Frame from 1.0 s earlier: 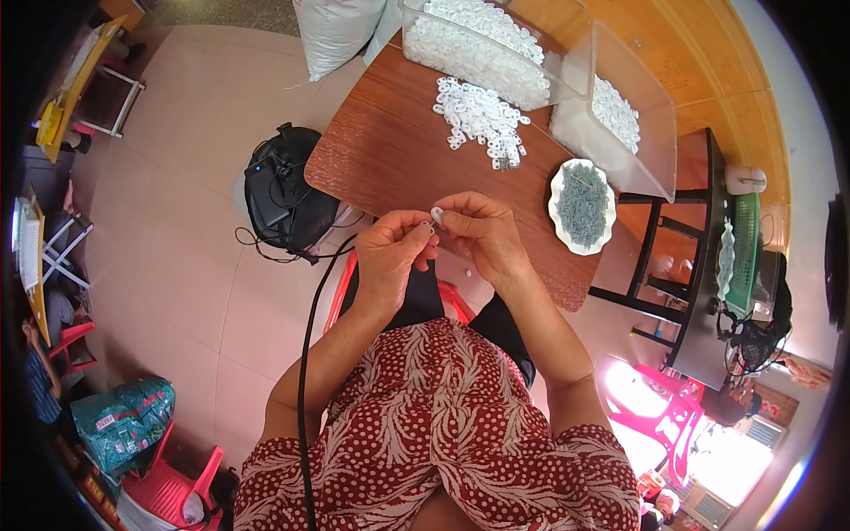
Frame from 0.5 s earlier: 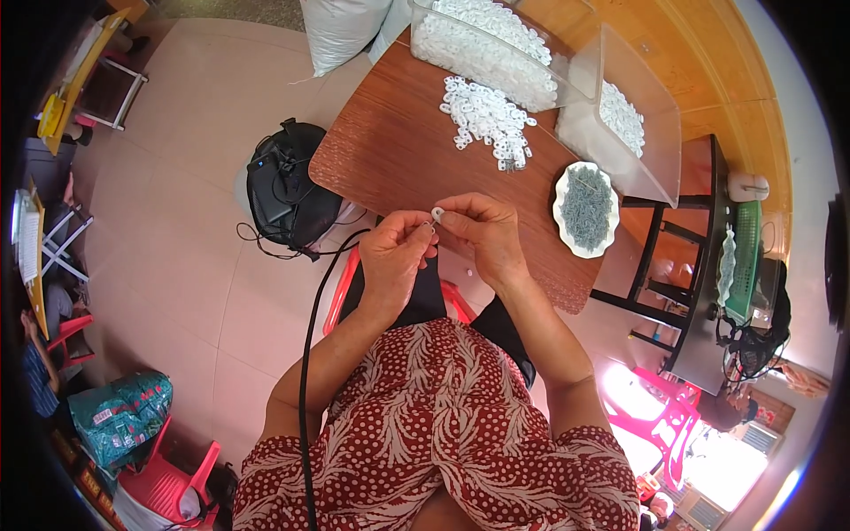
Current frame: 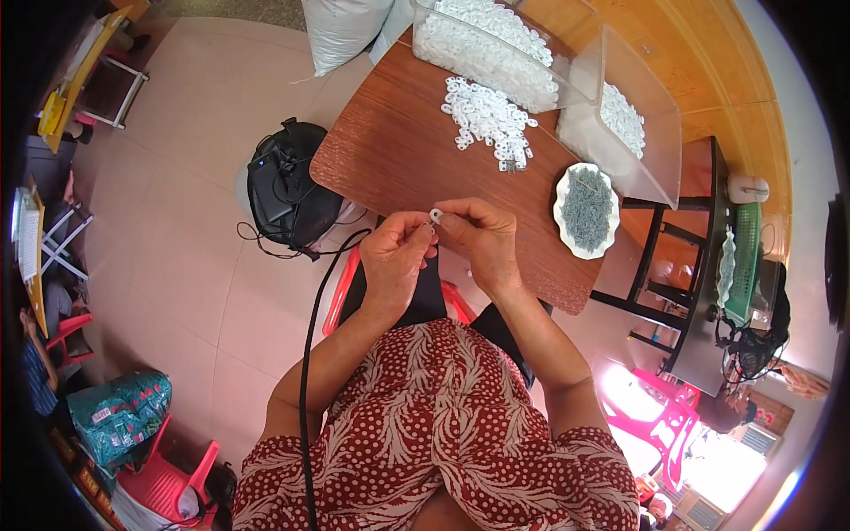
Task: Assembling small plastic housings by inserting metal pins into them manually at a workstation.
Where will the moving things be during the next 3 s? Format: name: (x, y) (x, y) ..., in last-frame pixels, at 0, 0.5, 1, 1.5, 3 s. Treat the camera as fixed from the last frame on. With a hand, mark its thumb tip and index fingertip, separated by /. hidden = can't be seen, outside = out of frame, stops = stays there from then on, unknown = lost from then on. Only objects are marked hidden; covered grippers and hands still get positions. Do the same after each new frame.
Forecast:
small white plastic housing: (436, 215) (429, 221) (426, 219) (428, 220) (408, 220)
left hand: (430, 226)/(432, 219) (427, 228)/(427, 208) (422, 224)/(424, 204) (417, 223)/(419, 204) (400, 223)/(399, 208)
right hand: (444, 217)/(439, 207) (437, 222)/(433, 218) (427, 236)/(429, 217) (429, 236)/(431, 210) (412, 233)/(414, 210)

